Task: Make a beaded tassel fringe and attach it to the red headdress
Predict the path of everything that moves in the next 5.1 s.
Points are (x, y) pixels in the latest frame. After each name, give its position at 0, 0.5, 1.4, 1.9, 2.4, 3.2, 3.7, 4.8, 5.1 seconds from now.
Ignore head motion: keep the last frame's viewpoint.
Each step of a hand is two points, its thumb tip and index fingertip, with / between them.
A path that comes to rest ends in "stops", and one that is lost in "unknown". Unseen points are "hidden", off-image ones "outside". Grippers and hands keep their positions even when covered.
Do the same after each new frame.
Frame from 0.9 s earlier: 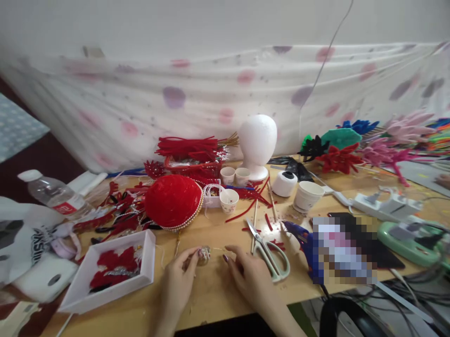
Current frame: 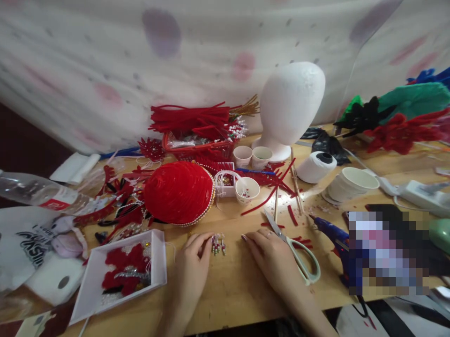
single white string with beaded end: hidden hidden hidden (249, 177) (251, 176) (248, 179) (253, 173) (235, 122) outside
right hand: (250, 238)/(246, 242) (274, 240)/(262, 217) (273, 239)/(264, 223) (271, 240)/(261, 226) (267, 243)/(255, 228) (265, 243)/(251, 231) (264, 242)/(250, 231) (266, 239)/(252, 228) (268, 235)/(259, 225)

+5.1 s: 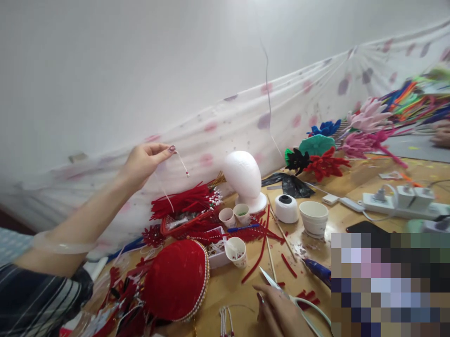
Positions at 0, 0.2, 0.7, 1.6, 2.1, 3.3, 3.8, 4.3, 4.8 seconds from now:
beaded tassel fringe on thin wire: (226, 321) (226, 321) (226, 321) outside outside outside outside outside outside
single white string with beaded end: (177, 157) (199, 192) (269, 291) (253, 305) (218, 326) outside outside outside outside
left hand: (180, 151)/(176, 155) (198, 184)/(196, 190) (272, 294)/(273, 309) (222, 322)/(226, 326) outside/(213, 304) outside outside outside outside
right hand: (264, 299)/(252, 289) (263, 286)/(263, 262) (274, 304)/(278, 326) (277, 318)/outside (216, 336)/outside (234, 321)/outside (232, 328)/outside (239, 333)/outside (230, 325)/outside

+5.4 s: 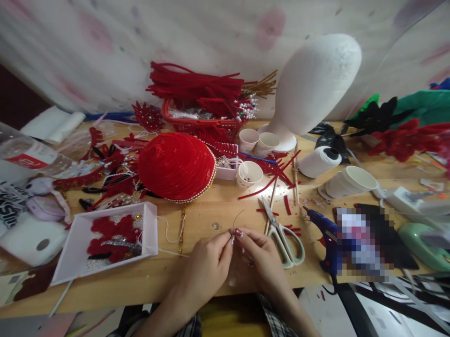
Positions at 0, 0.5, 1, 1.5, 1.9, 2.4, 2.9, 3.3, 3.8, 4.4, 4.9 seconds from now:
beaded tassel fringe on thin wire: (245, 253) (231, 241) (228, 264) (234, 247) (231, 245) (231, 247) (233, 248) (237, 250) (237, 249) (242, 251) (239, 243)
single white string with beaded end: (231, 238) (226, 248) (232, 226) (208, 204) (207, 206) (207, 210) (210, 209) (210, 209) (211, 211) (218, 228) (222, 226)
left hand: (229, 242)/(239, 248) (217, 242)/(222, 257) (226, 195)/(226, 194) (201, 231)/(199, 212) (228, 249)/(231, 259) (227, 251)/(236, 252) (223, 252)/(231, 254) (227, 258)/(236, 261) (226, 254)/(233, 257) (231, 253)/(239, 251) (231, 249)/(239, 240)
right hand: (235, 230)/(229, 233) (233, 251)/(223, 253) (233, 266)/(233, 279) (242, 244)/(236, 261) (238, 247)/(237, 265) (240, 246)/(237, 260) (241, 253)/(236, 260) (244, 254)/(236, 256) (245, 249)/(240, 259) (248, 245)/(243, 252) (240, 243)/(233, 246)

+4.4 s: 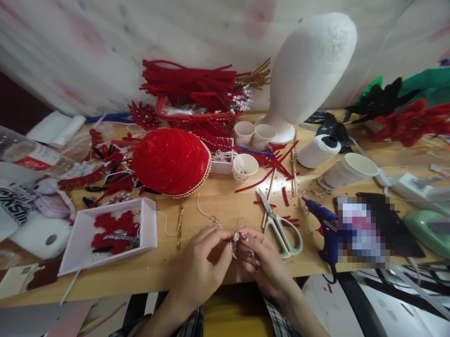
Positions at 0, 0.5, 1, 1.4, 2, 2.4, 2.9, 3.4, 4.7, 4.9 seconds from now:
beaded tassel fringe on thin wire: (236, 241) (234, 233) (230, 233) (228, 235) (229, 232) (231, 228) (232, 228) (236, 231) (232, 226) (232, 226)
single white string with beaded end: (213, 219) (217, 217) (219, 220) (220, 220) (221, 221) (224, 234) (204, 245) (229, 232) (225, 221) (227, 221)
left hand: (226, 243)/(233, 241) (225, 239)/(234, 230) (222, 235)/(226, 236) (220, 226)/(219, 240) (221, 234)/(221, 241) (218, 236)/(214, 252) (189, 259)/(187, 265) (228, 228)/(234, 232) (223, 216)/(225, 219) (226, 218)/(226, 219)
right hand: (241, 234)/(237, 241) (235, 233)/(229, 237) (232, 232)/(224, 237) (230, 234)/(221, 234) (232, 232)/(224, 230) (234, 228)/(227, 225) (235, 228)/(229, 224) (242, 229)/(237, 224) (235, 228)/(235, 223) (235, 228)/(233, 221)

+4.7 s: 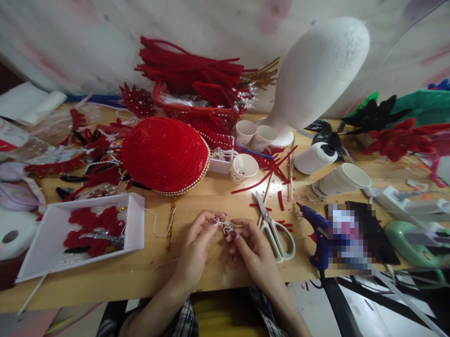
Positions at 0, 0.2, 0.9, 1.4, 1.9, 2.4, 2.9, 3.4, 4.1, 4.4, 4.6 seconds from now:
beaded tassel fringe on thin wire: (228, 229) (228, 229) (233, 233) (231, 234) (235, 238) (237, 232) (231, 227) (229, 232) (225, 237) (229, 239) (231, 239)
single white string with beaded end: (221, 224) (223, 224) (229, 231) (225, 231) (226, 239) (224, 228) (211, 238) (214, 236) (213, 236) (216, 239) (221, 237)
left hand: (220, 219)/(221, 221) (224, 222)/(222, 222) (229, 233)/(225, 238) (224, 228)/(223, 233) (229, 240)/(228, 244) (228, 233)/(221, 231) (218, 234)/(224, 237) (218, 237)/(223, 232) (219, 236)/(224, 239) (220, 241)/(230, 239) (221, 244)/(231, 242)
right hand: (231, 232)/(231, 225) (231, 231)/(228, 224) (233, 232)/(225, 225) (234, 233)/(224, 232) (234, 235)/(228, 236) (244, 231)/(238, 229) (240, 244)/(232, 224) (240, 241)/(229, 231) (244, 235)/(232, 234) (243, 236)/(234, 235) (244, 236)/(235, 237)

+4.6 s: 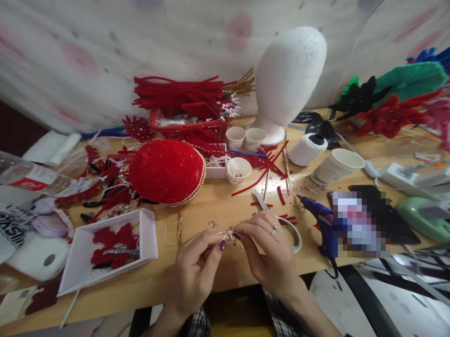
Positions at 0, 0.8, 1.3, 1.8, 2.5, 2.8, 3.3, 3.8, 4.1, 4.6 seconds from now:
beaded tassel fringe on thin wire: (230, 236) (227, 237) (231, 238) (227, 223) (238, 226) (242, 226) (229, 224) (218, 222) (223, 223) (226, 229)
single white string with beaded end: (221, 235) (218, 237) (217, 234) (218, 224) (229, 229) (234, 230) (223, 226) (213, 223) (219, 231) (218, 245)
left hand: (222, 241)/(232, 239) (220, 238)/(230, 242) (217, 233)/(226, 236) (208, 224)/(218, 228) (219, 240)/(228, 232) (227, 246)/(234, 237) (219, 228)/(225, 234) (207, 215)/(214, 232) (223, 225)/(222, 231) (218, 244)/(224, 247)
right hand: (242, 232)/(233, 233) (238, 231)/(227, 235) (235, 232)/(227, 236) (242, 224)/(238, 219) (242, 244)/(232, 231) (242, 239)/(238, 231) (233, 225)/(230, 231) (223, 222)/(234, 234) (225, 217)/(237, 231) (220, 223)/(225, 234)

